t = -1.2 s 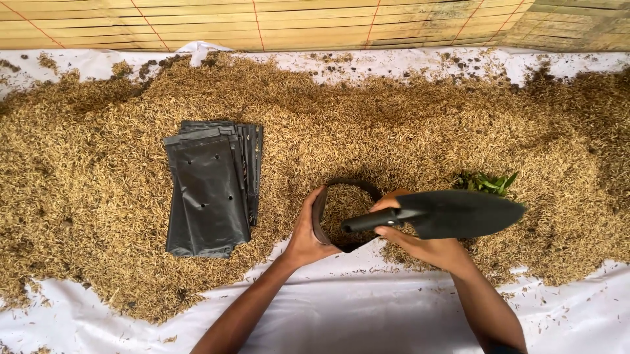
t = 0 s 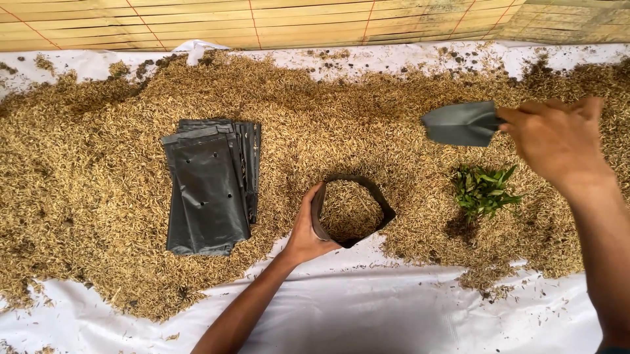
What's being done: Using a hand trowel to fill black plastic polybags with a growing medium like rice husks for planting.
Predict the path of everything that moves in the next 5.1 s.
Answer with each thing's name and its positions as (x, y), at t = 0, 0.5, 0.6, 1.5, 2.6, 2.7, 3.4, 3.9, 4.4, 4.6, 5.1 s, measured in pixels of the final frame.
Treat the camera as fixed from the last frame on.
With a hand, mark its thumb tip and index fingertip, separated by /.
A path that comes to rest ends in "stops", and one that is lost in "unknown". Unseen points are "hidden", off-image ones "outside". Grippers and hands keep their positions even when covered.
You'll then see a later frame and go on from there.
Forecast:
dark hand trowel: (482, 123) (414, 129) (418, 127) (378, 185) (444, 141) (433, 139) (415, 133) (432, 130) (410, 166) (399, 172) (402, 162)
open black plastic polybag: (351, 210) (351, 209) (352, 210) (348, 203) (349, 203) (350, 204) (352, 207) (351, 202) (350, 195) (348, 192) (353, 196)
left hand: (347, 245)/(319, 184) (350, 248)/(320, 186) (350, 248)/(320, 186) (346, 242)/(314, 185) (347, 242)/(314, 185) (346, 242)/(314, 184) (349, 247)/(318, 188) (350, 238)/(317, 182) (348, 229)/(315, 173) (349, 226)/(316, 172) (347, 235)/(318, 173)
right hand: (518, 132)/(498, 115) (424, 127)/(424, 122) (428, 124)/(428, 120) (389, 180)/(391, 161) (459, 133)/(462, 139) (446, 131)/(447, 138) (428, 131)/(426, 130) (448, 128)/(451, 123) (429, 163)/(429, 158) (411, 170)/(418, 156) (432, 166)/(432, 157)

